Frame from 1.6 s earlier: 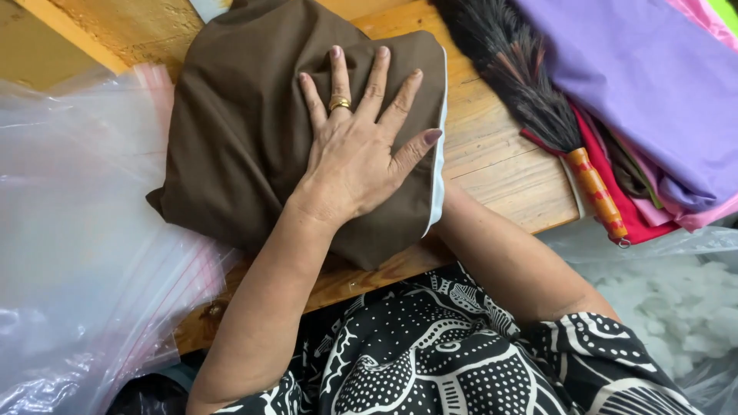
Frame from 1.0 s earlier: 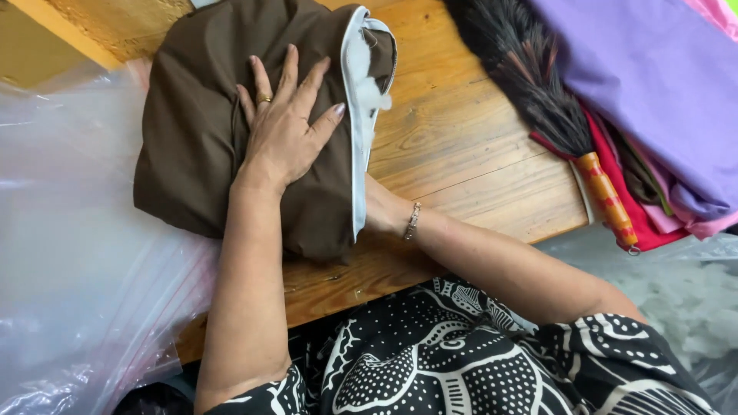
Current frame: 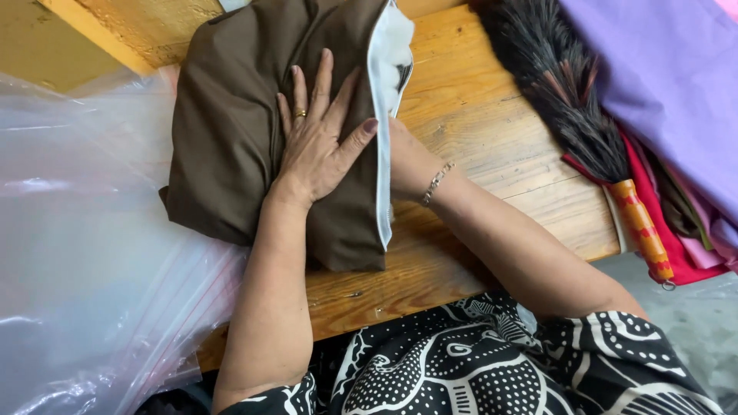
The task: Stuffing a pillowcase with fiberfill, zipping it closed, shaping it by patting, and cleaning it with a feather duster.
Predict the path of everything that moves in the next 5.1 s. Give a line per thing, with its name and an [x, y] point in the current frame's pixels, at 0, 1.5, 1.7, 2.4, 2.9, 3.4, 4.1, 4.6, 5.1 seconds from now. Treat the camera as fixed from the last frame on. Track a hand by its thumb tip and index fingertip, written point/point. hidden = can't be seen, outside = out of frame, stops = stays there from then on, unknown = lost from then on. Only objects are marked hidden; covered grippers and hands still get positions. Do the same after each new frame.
brown zippered pillowcase with stuffing: [283, 133] [291, 129] [297, 137] [311, 131] [309, 130] [331, 131] [353, 161] [357, 156] [351, 156]
left hand: [378, 130]/[361, 73] [391, 154]/[379, 97] [394, 161]/[377, 100] [388, 144]/[376, 92] [386, 148]/[371, 86] [419, 132]/[398, 80] [475, 148]/[445, 88] [456, 158]/[438, 103] [449, 156]/[442, 107]
right hand: [342, 179]/[328, 151] [392, 65]/[389, 28] [409, 56]/[427, 56] [434, 72]/[452, 81] [430, 153]/[437, 172] [476, 154]/[503, 128] [473, 245]/[448, 233] [421, 270]/[422, 270] [461, 148]/[465, 131]

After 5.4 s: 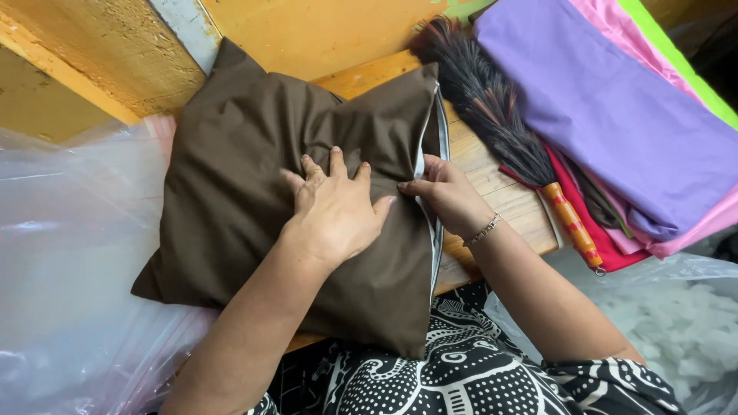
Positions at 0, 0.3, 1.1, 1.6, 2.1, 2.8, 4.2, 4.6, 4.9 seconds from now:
brown zippered pillowcase with stuffing: [297, 202] [296, 206] [290, 203] [280, 201] [278, 201] [280, 198] [288, 195] [319, 185] [305, 177]
left hand: [387, 193]/[362, 161] [418, 119]/[396, 107] [416, 96]/[408, 108] [397, 89]/[399, 99] [396, 88]/[398, 95] [391, 82]/[365, 109] [405, 62]/[372, 24] [457, 172]/[447, 145] [423, 162]/[412, 140]
right hand: [390, 186]/[394, 168] [390, 174]/[397, 167] [392, 194]/[384, 187] [381, 172]/[382, 175] [388, 104]/[399, 95] [399, 92]/[405, 96] [451, 247]/[444, 245] [488, 186]/[489, 188] [493, 208]/[498, 209]

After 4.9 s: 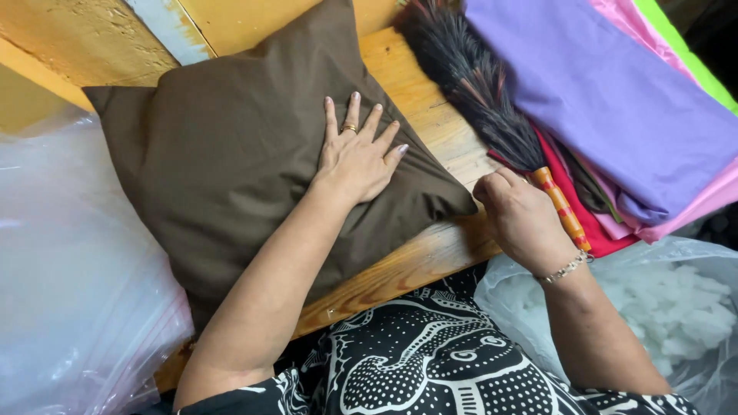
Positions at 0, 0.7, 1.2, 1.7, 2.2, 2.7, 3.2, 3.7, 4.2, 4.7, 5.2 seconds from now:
brown zippered pillowcase with stuffing: [283, 164] [272, 169] [333, 187] [334, 179] [335, 181] [327, 193] [331, 188] [325, 180] [335, 169] [340, 170] [349, 202]
left hand: [407, 146]/[396, 123] [335, 120]/[323, 79] [318, 207]/[278, 163] [323, 134]/[307, 105] [318, 170]/[298, 119] [279, 174]/[272, 119] [334, 204]/[279, 160] [316, 187]/[274, 141] [335, 192]/[278, 146] [328, 196]/[307, 156] [301, 141]/[257, 100]
right hand: [480, 194]/[485, 195] [403, 242]/[389, 202] [441, 70]/[427, 49] [343, 187]/[348, 129] [360, 172]/[347, 129] [378, 209]/[392, 184] [368, 232]/[355, 182] [375, 206]/[367, 166] [356, 159]/[339, 110] [352, 157]/[353, 117] [372, 97]/[385, 49]

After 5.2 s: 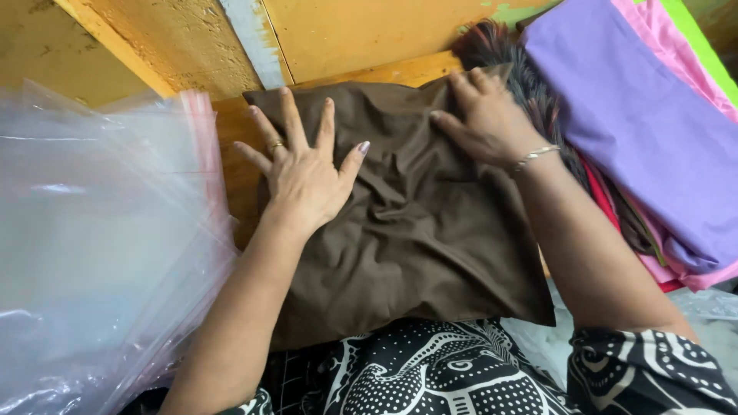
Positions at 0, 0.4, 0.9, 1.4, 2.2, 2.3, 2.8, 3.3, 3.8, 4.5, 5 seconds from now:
brown zippered pillowcase with stuffing: [398, 210] [395, 217] [394, 216] [375, 221] [381, 221] [386, 211] [396, 208] [379, 212] [420, 175] [419, 208] [388, 211]
left hand: [367, 147]/[328, 105] [364, 166]/[353, 141] [358, 159]/[339, 149] [369, 165]/[360, 127] [366, 164]/[352, 124] [379, 160]/[362, 120] [372, 154]/[344, 125] [316, 160]/[296, 115] [373, 244]/[370, 215] [357, 156]/[326, 109] [375, 167]/[347, 128]
right hand: [433, 114]/[450, 71] [403, 135]/[400, 97] [426, 117]/[424, 98] [371, 160]/[366, 129] [390, 147]/[392, 124] [413, 119]/[415, 102] [446, 110]/[453, 79] [479, 217]/[471, 171] [434, 96]/[451, 43] [435, 114]/[445, 96] [394, 133]/[399, 106]

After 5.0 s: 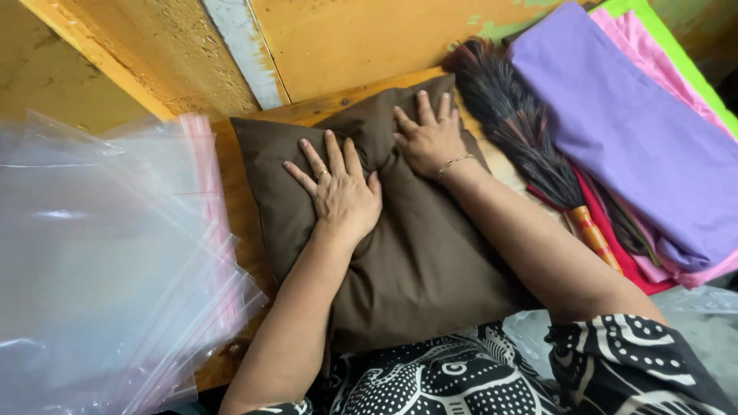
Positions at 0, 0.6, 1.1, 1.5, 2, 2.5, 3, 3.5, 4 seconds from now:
brown zippered pillowcase with stuffing: [386, 219] [376, 216] [392, 221] [386, 236] [381, 239] [409, 194] [393, 200] [410, 216] [400, 238]
left hand: [372, 176]/[342, 140] [361, 155]/[328, 123] [382, 173]/[370, 139] [381, 184]/[365, 152] [354, 171]/[335, 140] [327, 140]/[294, 114] [356, 197]/[329, 179] [390, 256]/[356, 272] [369, 194]/[349, 162]
right hand: [389, 142]/[392, 115] [403, 111]/[438, 71] [407, 119]/[406, 100] [363, 154]/[374, 147] [361, 166]/[363, 148] [440, 59]/[447, 32] [434, 233]/[455, 164] [468, 102]/[452, 76] [402, 224]/[398, 178]

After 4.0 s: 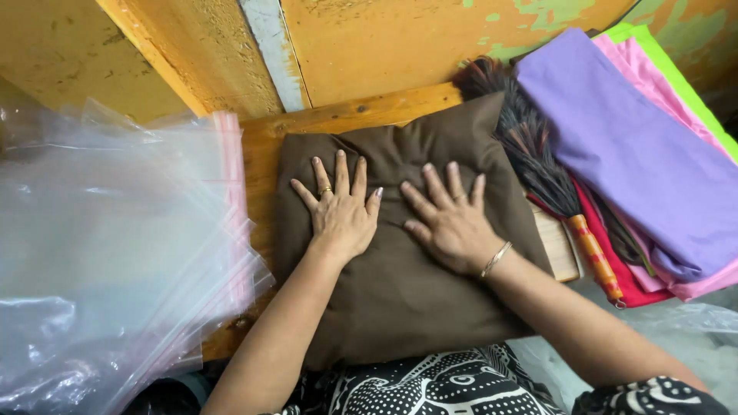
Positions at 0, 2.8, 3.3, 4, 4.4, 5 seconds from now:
brown zippered pillowcase with stuffing: [404, 236] [397, 240] [395, 229] [417, 225] [414, 224] [408, 241]
left hand: [378, 193]/[362, 164] [367, 182]/[351, 157] [392, 174]/[366, 140] [373, 157]/[342, 133] [345, 156]/[334, 152] [362, 159]/[335, 135]
right hand: [406, 222]/[405, 181] [380, 115]/[388, 111] [395, 122]/[400, 122] [473, 116]/[489, 117] [493, 185]/[496, 158] [399, 191]/[416, 145]

